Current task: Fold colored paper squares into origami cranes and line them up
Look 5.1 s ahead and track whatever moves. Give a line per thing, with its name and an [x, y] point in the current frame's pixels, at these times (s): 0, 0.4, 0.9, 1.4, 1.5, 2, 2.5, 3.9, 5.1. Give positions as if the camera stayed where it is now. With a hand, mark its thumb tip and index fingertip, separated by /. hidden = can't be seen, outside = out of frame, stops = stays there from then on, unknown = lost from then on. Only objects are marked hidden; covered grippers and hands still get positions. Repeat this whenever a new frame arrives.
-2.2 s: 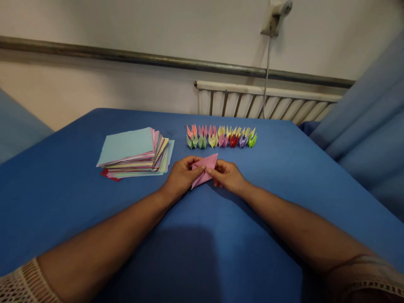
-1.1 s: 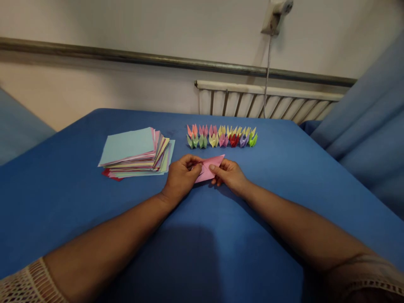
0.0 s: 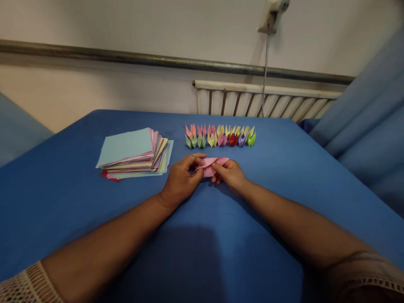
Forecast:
folded pink origami paper: [210, 167] [209, 167] [206, 164] [209, 167] [209, 166] [207, 166] [211, 165] [208, 177] [205, 175]
left hand: [203, 169]/[204, 167] [205, 162]/[203, 160] [203, 163]/[201, 160] [200, 167]/[203, 164] [199, 167]/[203, 164] [196, 165]/[200, 161] [203, 167]/[203, 165] [211, 175]/[208, 175] [212, 170]/[208, 172]
right hand: [209, 163]/[209, 170] [210, 163]/[214, 172] [209, 166]/[212, 157] [217, 165]/[215, 163] [216, 165]/[215, 163] [212, 167]/[213, 159] [215, 160]/[217, 161] [213, 160]/[215, 167] [208, 168]/[211, 171]

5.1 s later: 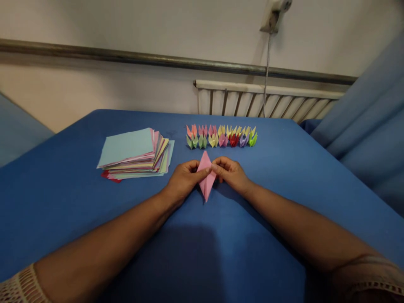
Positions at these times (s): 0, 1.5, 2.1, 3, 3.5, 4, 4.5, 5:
folded pink origami paper: [206, 175] [201, 166] [196, 164] [205, 184] [210, 179] [210, 177] [209, 172] [210, 172]
left hand: [213, 170]/[209, 172] [199, 159]/[198, 159] [202, 161]/[201, 161] [209, 188]/[209, 182] [212, 184]/[214, 181] [214, 184]/[211, 179] [211, 177]/[210, 174] [209, 173]/[207, 175]
right hand: [209, 169]/[212, 171] [208, 169]/[206, 177] [212, 165]/[204, 180] [213, 177]/[219, 177] [232, 175]/[227, 175] [225, 191]/[217, 183] [225, 189]/[218, 178] [226, 189]/[217, 177]

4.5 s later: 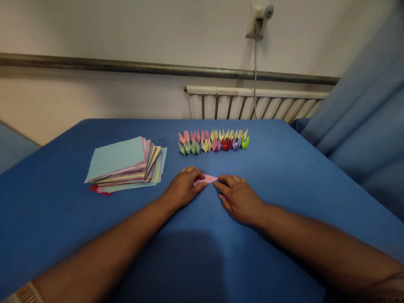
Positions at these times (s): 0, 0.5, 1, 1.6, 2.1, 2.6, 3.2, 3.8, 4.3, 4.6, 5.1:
left hand: [206, 184]/[204, 181] [204, 179]/[201, 182] [204, 179]/[202, 183] [205, 180]/[203, 183] [205, 180]/[203, 183] [205, 180]/[203, 180] [207, 180]/[207, 182] [206, 181]/[207, 181] [206, 181]/[207, 181] [206, 182]/[207, 180] [197, 188]/[201, 177]
right hand: [220, 196]/[213, 184] [221, 196]/[212, 183] [220, 195]/[211, 182] [221, 196]/[211, 182] [220, 195]/[211, 182] [219, 194]/[214, 181] [220, 194]/[215, 176] [220, 191]/[219, 174] [221, 191]/[218, 180] [209, 182]/[204, 169] [204, 192]/[199, 178]

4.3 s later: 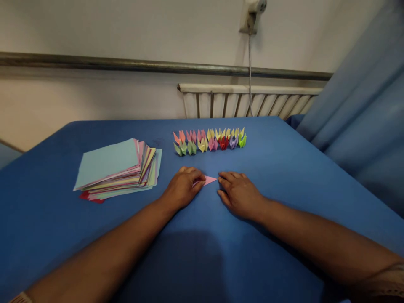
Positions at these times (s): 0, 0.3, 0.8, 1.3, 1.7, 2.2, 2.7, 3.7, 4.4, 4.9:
folded pink origami paper: [205, 180] [202, 180] [195, 184] stops
left hand: [204, 182]/[205, 182] [204, 183]/[205, 181] [195, 190]/[199, 179] [199, 205]/[200, 181] [197, 205]/[199, 181] [194, 195]/[198, 186] [180, 194]/[181, 193] [194, 188]/[195, 188] [191, 184]/[191, 188] [187, 185]/[188, 188]
right hand: [220, 191]/[217, 180] [207, 183]/[201, 170] [202, 193]/[196, 179] [202, 194]/[194, 182] [202, 194]/[194, 183] [203, 194]/[197, 185] [205, 195]/[198, 187] [198, 188]/[198, 184] [201, 184]/[202, 185] [203, 191]/[196, 183]

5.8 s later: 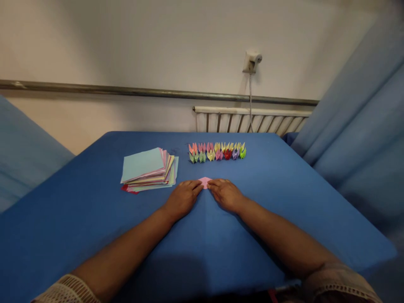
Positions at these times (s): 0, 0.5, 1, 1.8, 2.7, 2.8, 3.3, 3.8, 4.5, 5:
left hand: [199, 191]/[206, 186] [196, 193]/[205, 186] [195, 193]/[203, 187] [204, 181]/[204, 178] [201, 178]/[199, 178] [200, 178]/[198, 178] [206, 186]/[209, 183] [205, 184]/[203, 188] stops
right hand: [211, 190]/[205, 186] [219, 186]/[215, 185] [207, 192]/[203, 185] [210, 190]/[205, 185] [209, 192]/[204, 186] [209, 192]/[204, 186] [209, 190]/[204, 186] [207, 185]/[206, 186] stops

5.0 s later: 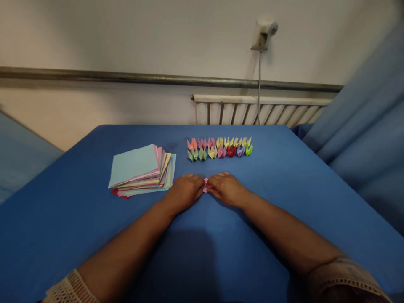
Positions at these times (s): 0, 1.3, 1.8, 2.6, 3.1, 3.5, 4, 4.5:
left hand: [205, 189]/[204, 189] [204, 183]/[205, 185] [205, 184]/[203, 183] [205, 183]/[205, 182] [206, 184]/[204, 185] [203, 181]/[204, 180] [195, 184]/[200, 180] [200, 185]/[199, 187]
right hand: [207, 189]/[208, 186] [209, 181]/[211, 183] [208, 184]/[211, 180] [208, 186]/[209, 181] [209, 185]/[208, 184] [209, 179]/[206, 174] [208, 188]/[207, 181] [208, 184]/[210, 185]

